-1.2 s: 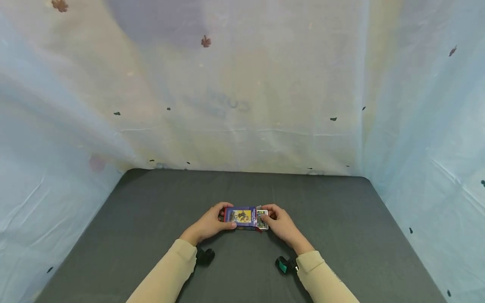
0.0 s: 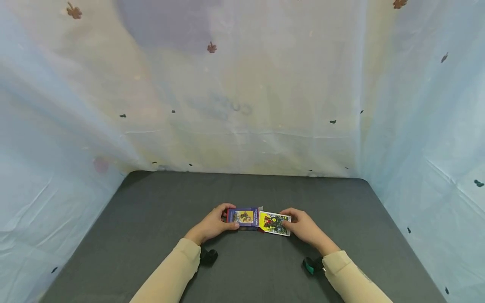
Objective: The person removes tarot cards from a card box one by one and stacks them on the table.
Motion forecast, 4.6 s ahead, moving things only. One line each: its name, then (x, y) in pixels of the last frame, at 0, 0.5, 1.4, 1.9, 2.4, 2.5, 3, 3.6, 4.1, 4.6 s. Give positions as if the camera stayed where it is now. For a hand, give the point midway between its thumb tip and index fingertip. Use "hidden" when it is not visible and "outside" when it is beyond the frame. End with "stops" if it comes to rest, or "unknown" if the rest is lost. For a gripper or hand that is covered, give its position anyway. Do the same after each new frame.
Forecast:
yellow and dark green tarot card: (275, 223) (288, 218) (303, 211) (302, 212) (299, 212) stops
right hand: (278, 220) (289, 216) (305, 209) (303, 217) (301, 217) (300, 217) (296, 216) (297, 215) (291, 210) (267, 210)

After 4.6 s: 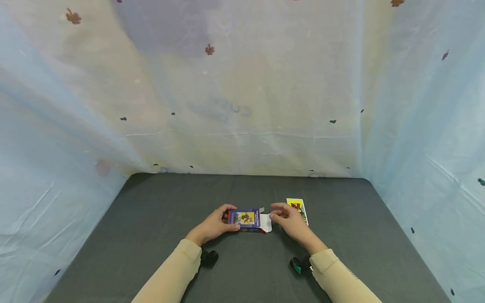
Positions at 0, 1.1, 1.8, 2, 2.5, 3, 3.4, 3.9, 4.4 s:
tarot card with yellow-robed figure: hidden hidden hidden (261, 219) (265, 219) (270, 220) (270, 222) (272, 223) (274, 228)
right hand: (268, 212) (258, 222) (258, 219) (259, 217) (266, 213) (273, 213) (272, 217) (273, 220) (274, 225)

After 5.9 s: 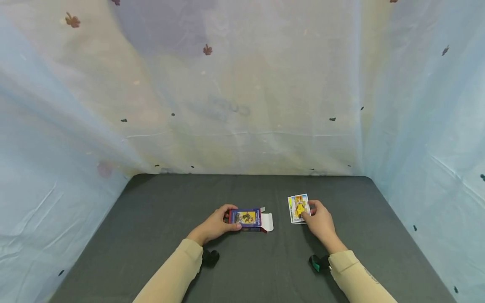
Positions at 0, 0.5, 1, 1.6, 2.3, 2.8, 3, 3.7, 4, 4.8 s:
right hand: (304, 208) (302, 211) (303, 213) (302, 213) (301, 213) (302, 212) (302, 208) (266, 214) (261, 218) (260, 222)

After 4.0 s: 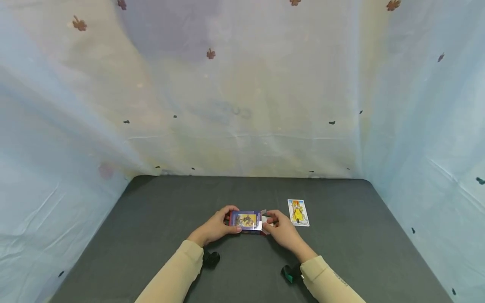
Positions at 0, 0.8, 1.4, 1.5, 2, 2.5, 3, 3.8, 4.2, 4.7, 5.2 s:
tarot card with blue sky: hidden hidden hidden hidden hidden (263, 220) (265, 220) (273, 222) (274, 224) (273, 227) (276, 230)
right hand: (261, 220) (260, 224) (259, 223) (260, 223) (260, 224) (260, 227) (266, 223) (281, 216) (279, 222) (275, 226) (276, 228)

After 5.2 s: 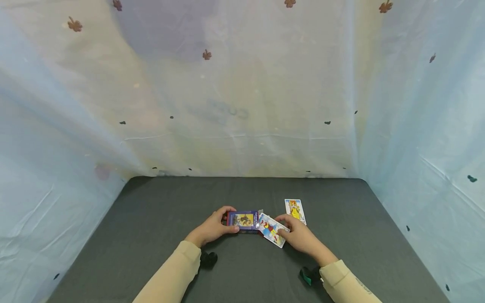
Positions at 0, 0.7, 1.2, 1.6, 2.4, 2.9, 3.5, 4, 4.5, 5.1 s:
tarot card with blue sky: (273, 230) (285, 217) (299, 207) (300, 207) (298, 210) (297, 210) stops
right hand: (273, 227) (287, 216) (302, 207) (304, 208) (301, 212) (301, 215) (300, 215) (299, 215) (299, 215) (295, 206)

